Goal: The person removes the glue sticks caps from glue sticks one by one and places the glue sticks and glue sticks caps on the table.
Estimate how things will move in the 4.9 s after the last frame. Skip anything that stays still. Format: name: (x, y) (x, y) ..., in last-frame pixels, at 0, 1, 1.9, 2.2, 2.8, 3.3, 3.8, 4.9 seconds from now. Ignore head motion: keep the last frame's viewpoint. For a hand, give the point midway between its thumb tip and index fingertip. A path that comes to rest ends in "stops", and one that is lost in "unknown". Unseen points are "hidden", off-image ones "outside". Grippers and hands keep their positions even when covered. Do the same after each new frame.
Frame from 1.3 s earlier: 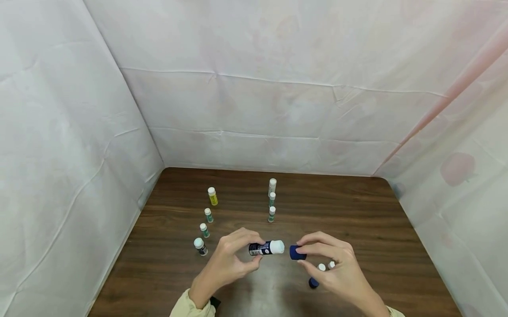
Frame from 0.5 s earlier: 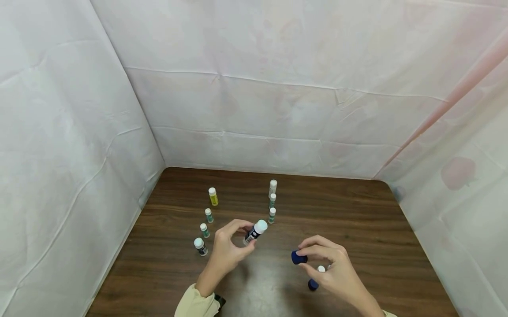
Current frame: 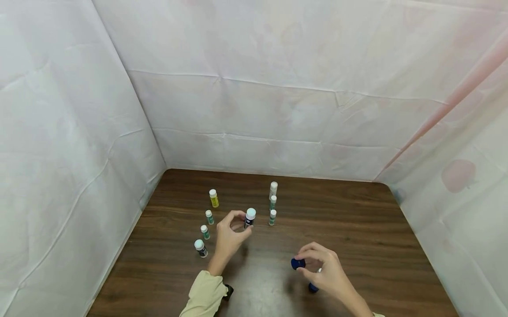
dark blue glue stick: (249, 219) (239, 205) stops
dark blue cap: (298, 263) (299, 275) stops
left hand: (247, 224) (238, 208) (234, 204) (239, 214) (256, 225) (260, 224) (266, 223) (271, 228)
right hand: (296, 268) (296, 279) (294, 281) (294, 281) (293, 263) (294, 233) (280, 219) (274, 220)

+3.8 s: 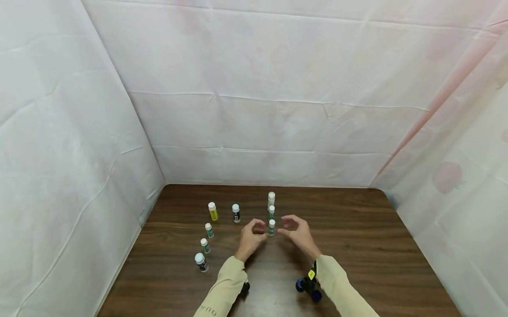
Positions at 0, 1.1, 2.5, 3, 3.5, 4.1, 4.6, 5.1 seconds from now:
green glue stick: (271, 229) (271, 232) (272, 274) (272, 283) (270, 289) (257, 265) (245, 242) (240, 227)
small white cap: (272, 223) (274, 225) (289, 269) (290, 279) (286, 286) (299, 269) (304, 264) (309, 264)
left hand: (265, 232) (270, 235) (276, 277) (277, 287) (275, 294) (257, 271) (243, 245) (238, 230)
right hand: (279, 227) (272, 227) (291, 275) (291, 290) (291, 298) (300, 277) (304, 272) (309, 268)

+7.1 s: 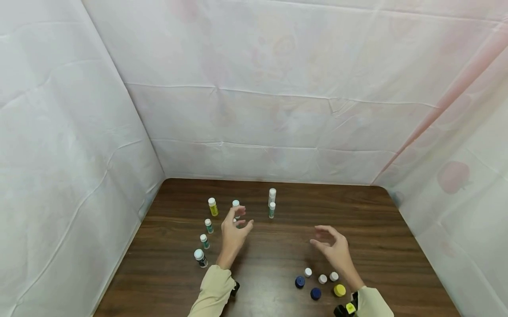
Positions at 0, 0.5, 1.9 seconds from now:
left hand: (247, 216) (260, 216) (274, 215)
right hand: (313, 237) (304, 219) (273, 211)

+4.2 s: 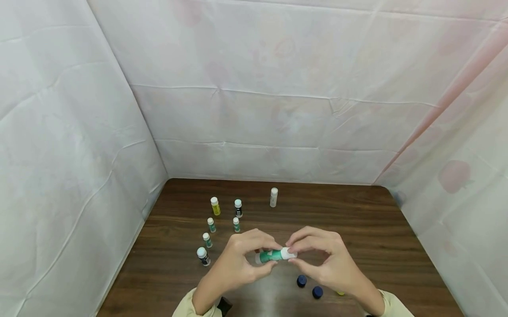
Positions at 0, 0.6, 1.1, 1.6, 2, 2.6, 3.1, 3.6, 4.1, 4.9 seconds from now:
green glue stick: (271, 256) (269, 265) (258, 246) (246, 235) (238, 235) stops
small white cap: (289, 254) (287, 261) (302, 246) (314, 240) (321, 245) (325, 256) stops
left hand: (277, 259) (273, 269) (258, 250) (244, 239) (236, 238) (234, 241) (235, 240) (244, 224) (258, 216) (269, 206)
right hand: (289, 262) (292, 271) (302, 254) (311, 245) (320, 248) (325, 258) (324, 260) (325, 233) (319, 217) (294, 200)

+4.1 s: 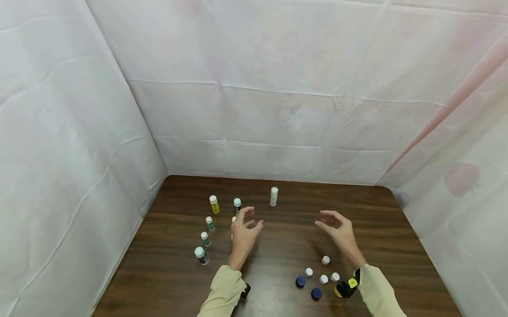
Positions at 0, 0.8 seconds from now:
left hand: (257, 216) (269, 206)
right hand: (320, 219) (295, 201)

